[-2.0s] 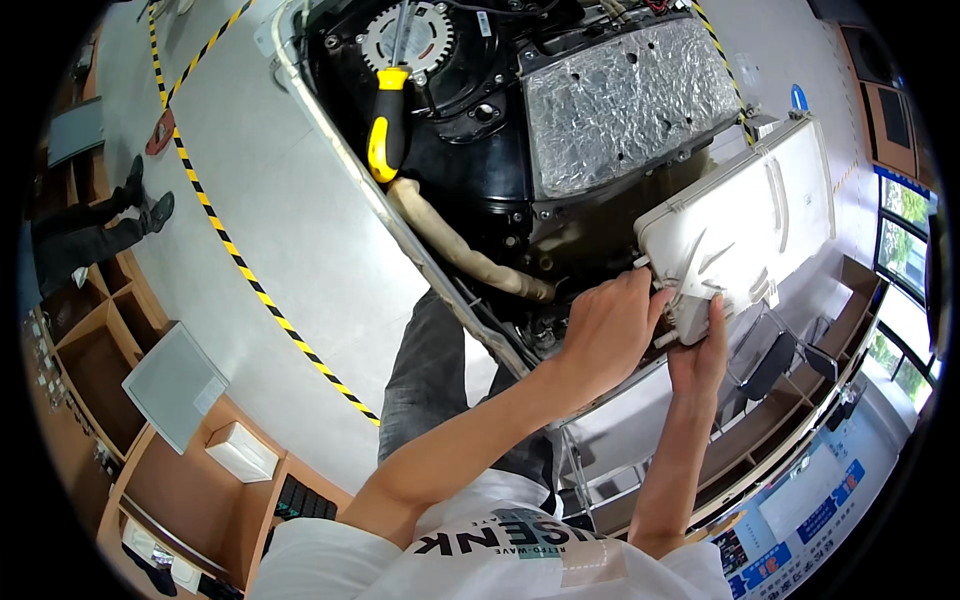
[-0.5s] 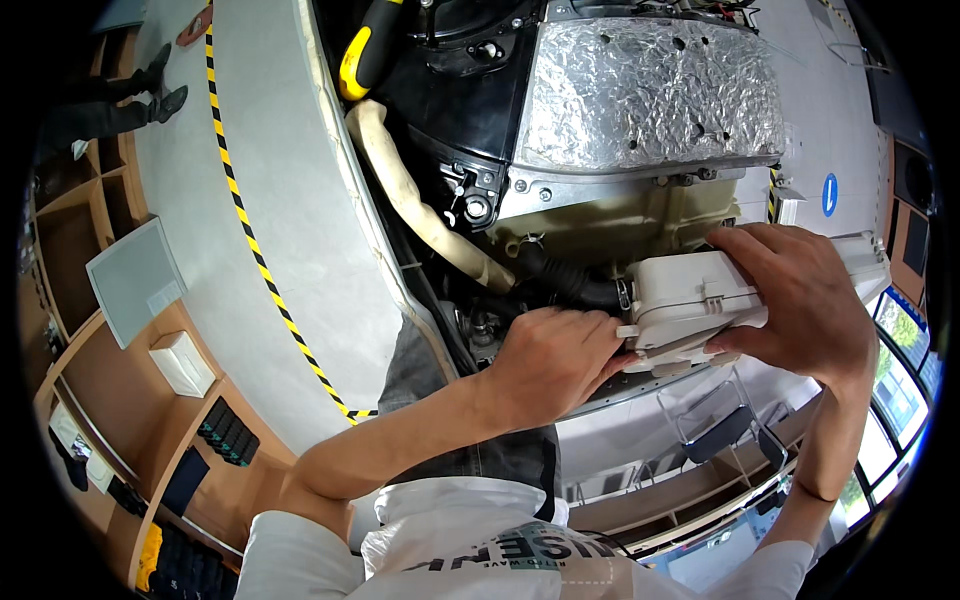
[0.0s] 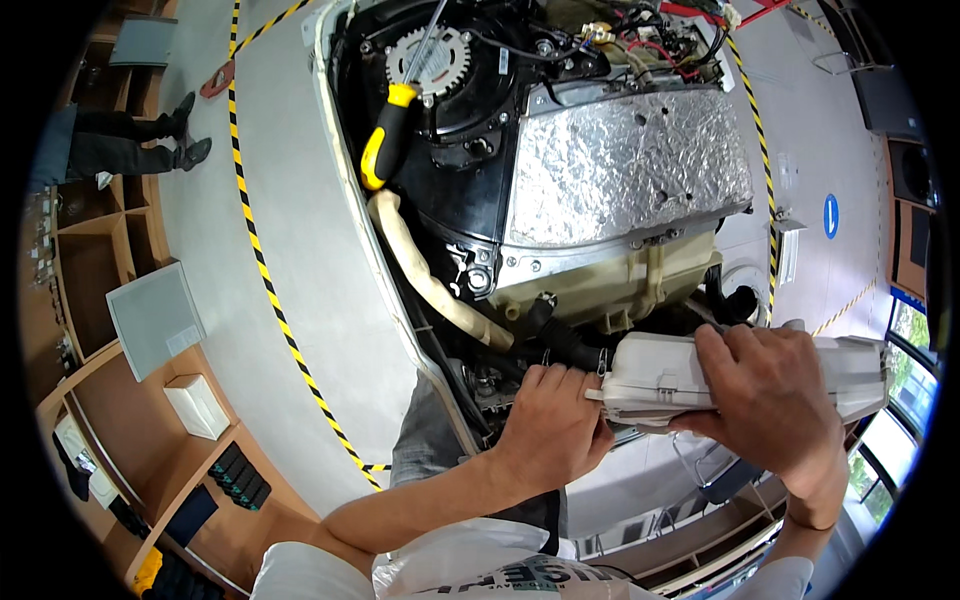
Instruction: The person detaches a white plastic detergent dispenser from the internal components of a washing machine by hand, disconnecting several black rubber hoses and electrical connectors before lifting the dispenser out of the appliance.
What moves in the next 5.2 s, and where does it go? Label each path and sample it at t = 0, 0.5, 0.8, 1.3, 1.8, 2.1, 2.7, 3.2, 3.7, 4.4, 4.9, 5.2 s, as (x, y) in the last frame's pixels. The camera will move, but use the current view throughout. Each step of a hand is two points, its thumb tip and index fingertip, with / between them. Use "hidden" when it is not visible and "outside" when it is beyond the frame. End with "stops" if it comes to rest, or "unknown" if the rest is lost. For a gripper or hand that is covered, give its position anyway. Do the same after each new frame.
white plastic detergent dispenser: (705, 378) (732, 392) (725, 405) (766, 414) (772, 403) (774, 400) (740, 399) (727, 371) (728, 377) (752, 393) (697, 393) (693, 392)
left hand: (599, 426)/(582, 417) (580, 427)/(566, 418) (559, 426)/(551, 419) (581, 455)/(570, 405) (552, 426)/(539, 396) (554, 420)/(553, 402) (591, 435)/(572, 391) (601, 402)/(579, 383) (594, 406)/(567, 391) (583, 421)/(566, 388) (579, 415)/(581, 376) (594, 426)/(569, 396)
right hand: (686, 426)/(711, 345) (680, 436)/(712, 356) (693, 423)/(713, 372) (686, 422)/(693, 382) (694, 439)/(697, 392) (697, 440)/(692, 393) (684, 421)/(714, 388) (685, 408)/(723, 359) (678, 412)/(715, 354) (718, 392)/(725, 380) (687, 441)/(713, 359) (697, 446)/(722, 354)

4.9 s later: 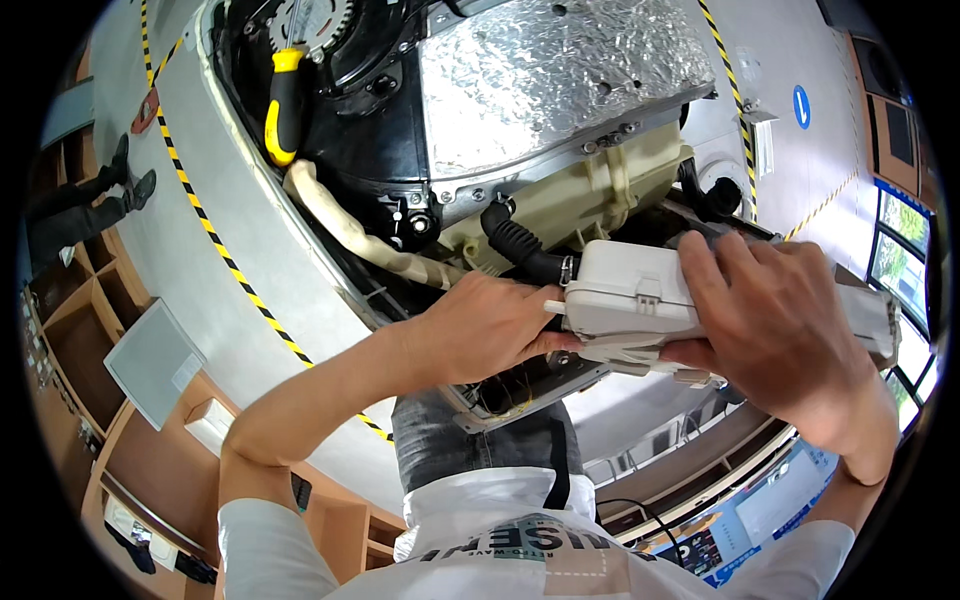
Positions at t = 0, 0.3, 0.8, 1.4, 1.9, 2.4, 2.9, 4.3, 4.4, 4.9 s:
smooth black rubber hose: hidden hidden hidden (575, 338) (544, 311) (545, 307) (541, 314) hidden hidden hidden
left hand: (565, 349)/(559, 306) (580, 361)/(550, 330) (570, 358)/(532, 329) (552, 349)/(556, 311) (491, 333)/(492, 292) (499, 322)/(492, 307) (495, 326)/(488, 316) (560, 311)/(557, 303) (559, 311)/(556, 304) (551, 332)/(547, 322)
right hand: (688, 364)/(702, 266) (701, 367)/(711, 260) (694, 370)/(707, 252) (699, 363)/(722, 259) (704, 359)/(728, 260) (707, 355)/(729, 255) (699, 365)/(728, 268) (693, 355)/(712, 255) (688, 359)/(707, 251) (691, 377)/(720, 263)

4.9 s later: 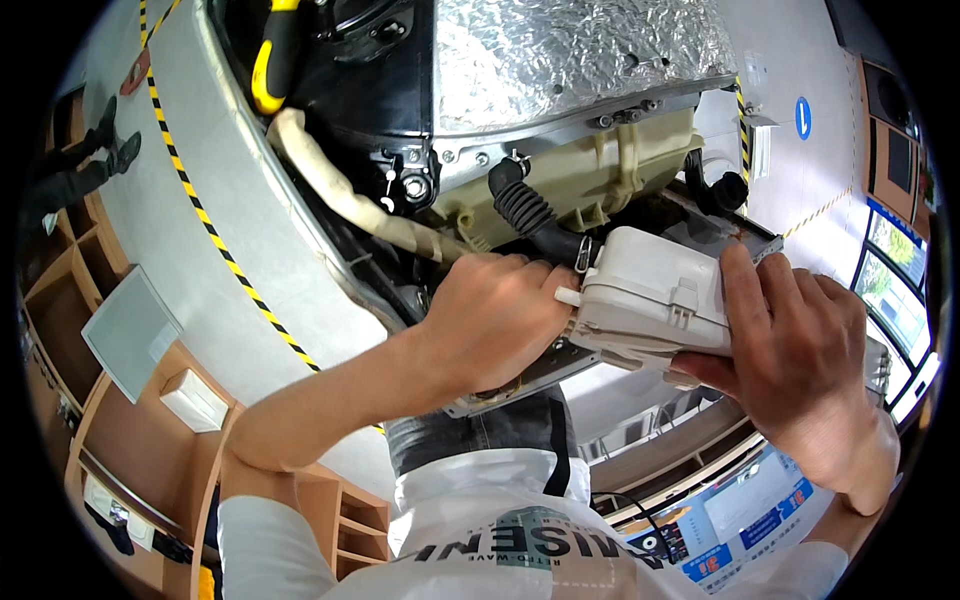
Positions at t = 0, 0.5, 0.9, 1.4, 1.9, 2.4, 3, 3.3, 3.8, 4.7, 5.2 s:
white plastic detergent dispenser: (693, 303) (685, 324) (687, 320) (685, 330) (687, 313) (683, 341) (679, 375) (690, 368) (681, 350) (695, 313) (696, 342)
left hand: (548, 312)/(545, 301) (543, 328)/(537, 315) (542, 319)/(533, 316) (544, 325)/(529, 320) (540, 318)/(531, 319) (546, 344)/(536, 329) (587, 409)/(528, 345) (580, 352)/(555, 318) (566, 364)/(531, 327) (577, 344)/(563, 292) (601, 379)/(539, 320)
right hand: (695, 369)/(736, 253) (689, 383)/(748, 287) (684, 392)/(750, 307) (691, 381)/(741, 316) (709, 381)/(726, 279) (709, 412)/(739, 313) (703, 416)/(706, 320) (713, 385)/(715, 305) (717, 397)/(728, 292) (728, 373)/(745, 263) (724, 396)/(743, 290)

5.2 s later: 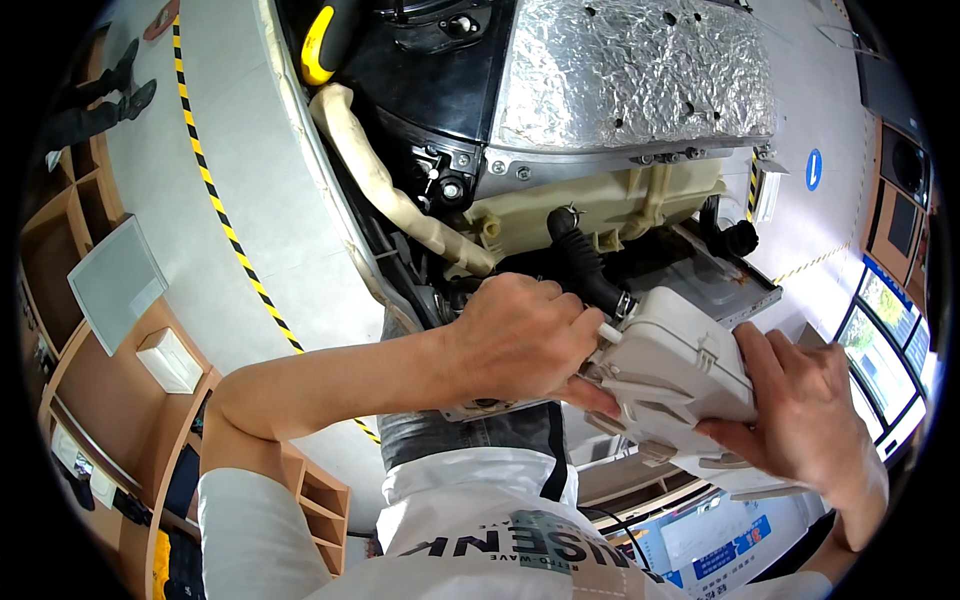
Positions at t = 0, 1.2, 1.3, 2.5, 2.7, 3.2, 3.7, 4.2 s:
white plastic detergent dispenser: (698, 382) (716, 326) (716, 326) (703, 323) (703, 325) (711, 328) (690, 315) (689, 317)
smooth black rubber hose: hidden (580, 310) (579, 311) (569, 297) (567, 297) stops
left hand: (604, 406)/(556, 342) (590, 347)/(575, 294) (586, 346)/(573, 294) (571, 321)/(572, 281) (555, 309)/(561, 273) (331, 360)/(350, 371) (286, 350)/(257, 312) (296, 352)/(266, 314)
right hand: (715, 434)/(748, 342) (742, 376)/(757, 273) (743, 372)/(757, 273) (732, 349)/(760, 275) (724, 348)/(757, 283) (705, 326)/(751, 288) (685, 314)/(733, 278) (683, 318)/(732, 283)

